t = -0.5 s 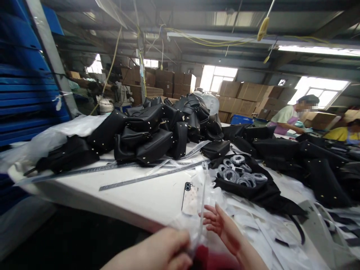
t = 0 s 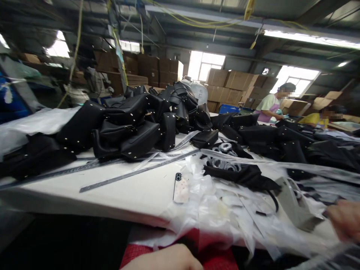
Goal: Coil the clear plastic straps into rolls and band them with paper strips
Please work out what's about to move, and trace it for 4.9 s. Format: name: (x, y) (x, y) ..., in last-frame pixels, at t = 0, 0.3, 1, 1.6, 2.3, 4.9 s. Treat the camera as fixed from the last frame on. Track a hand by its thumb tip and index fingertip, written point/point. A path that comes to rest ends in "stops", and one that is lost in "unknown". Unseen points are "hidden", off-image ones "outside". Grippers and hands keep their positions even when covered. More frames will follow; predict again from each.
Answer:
clear plastic-wrapped strap: outside outside outside outside outside (285, 250)

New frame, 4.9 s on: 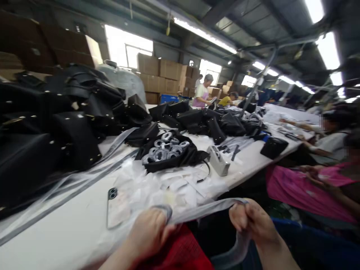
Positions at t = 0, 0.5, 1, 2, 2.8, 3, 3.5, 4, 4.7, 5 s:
clear plastic-wrapped strap: (202, 211) (176, 204) (198, 233) (196, 214) (167, 191) (158, 187) (190, 216) (181, 221) (176, 207) (184, 229)
left hand: (172, 221)/(166, 226) (171, 189)/(180, 196) (196, 215)/(194, 251) (189, 216)/(181, 235) (153, 179)/(163, 190) (148, 174)/(159, 175) (190, 221)/(177, 231) (177, 195)/(185, 219) (166, 201)/(171, 207) (177, 217)/(179, 211)

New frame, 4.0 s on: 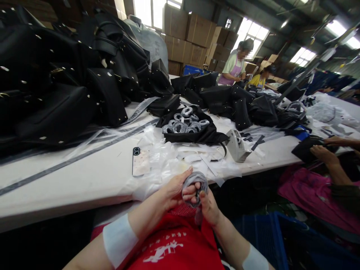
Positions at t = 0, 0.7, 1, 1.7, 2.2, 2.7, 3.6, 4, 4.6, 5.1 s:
clear plastic-wrapped strap: (195, 188) (190, 176) (196, 195) (188, 230) (185, 227) (186, 225) (186, 228) (186, 225) (186, 229) (185, 229)
white paper strip: hidden hidden hidden hidden (206, 165) (209, 161) (183, 202) (190, 207) (182, 203) (181, 203)
left hand: (193, 166)/(199, 188) (183, 169)/(186, 175) (191, 184)/(193, 180) (195, 209)/(195, 217) (191, 204)/(192, 213) (192, 203)/(193, 212) (189, 202)/(190, 221) (188, 201)/(187, 220) (189, 201)/(192, 214) (189, 202)/(191, 214)
right hand: (203, 189)/(193, 187) (192, 185)/(190, 179) (198, 198)/(195, 194) (190, 226)/(186, 220) (209, 166)/(208, 166) (212, 166)/(210, 167) (193, 209)/(191, 213) (202, 214)/(202, 213) (191, 224)/(187, 217) (191, 217)/(188, 218)

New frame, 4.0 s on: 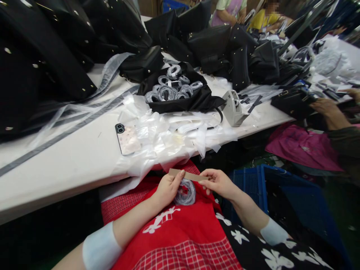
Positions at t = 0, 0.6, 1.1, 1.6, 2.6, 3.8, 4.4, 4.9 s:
white paper strip: (188, 175) (179, 174) (178, 174) (182, 178) (181, 174) (190, 182) (191, 183) (186, 176)
left hand: (185, 172)/(186, 187) (187, 171)/(190, 181) (186, 172)/(189, 182) (187, 174)/(191, 183) (192, 185)/(191, 181) (184, 176)/(188, 183) (192, 186)/(195, 190) (186, 177)/(184, 187)
right hand: (200, 180)/(200, 179) (190, 191)/(185, 185) (190, 186)/(187, 186) (189, 183)/(191, 190) (187, 164)/(186, 159) (187, 184)/(191, 184) (184, 177)/(190, 181) (189, 173)/(186, 180)

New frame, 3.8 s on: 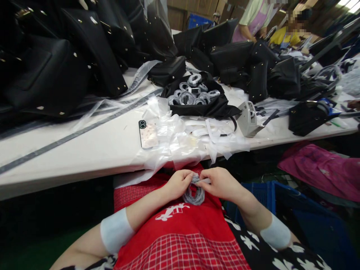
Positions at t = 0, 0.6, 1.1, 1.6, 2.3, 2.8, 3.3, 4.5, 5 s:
clear plastic-wrapped strap: (194, 192) (201, 195) (194, 191) (197, 193) (202, 173) (208, 181) (204, 183) hidden hidden
white paper strip: (201, 181) (203, 182) (198, 175) (200, 179) (204, 164) (211, 171) (209, 184) hidden hidden
left hand: (196, 175)/(198, 183) (203, 185)/(205, 190) (198, 176)/(195, 185) (200, 184)/(199, 177) (205, 165)/(206, 165) (210, 170)/(210, 172) (211, 189)/(211, 187) unknown
right hand: (198, 183)/(202, 184) (196, 176)/(200, 181) (202, 172)/(198, 179) (199, 181)/(200, 180) (212, 178)/(205, 163) (214, 176)/(209, 170) (211, 180)/(210, 182) (254, 126)/(254, 126) (257, 123)/(255, 124)

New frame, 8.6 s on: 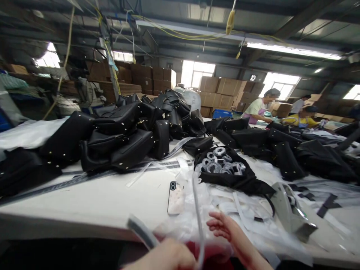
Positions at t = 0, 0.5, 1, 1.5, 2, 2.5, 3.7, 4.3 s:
clear plastic-wrapped strap: (198, 214) outside outside outside outside outside (258, 257) outside
left hand: (189, 266)/outside outside outside outside outside outside (263, 254)/outside outside

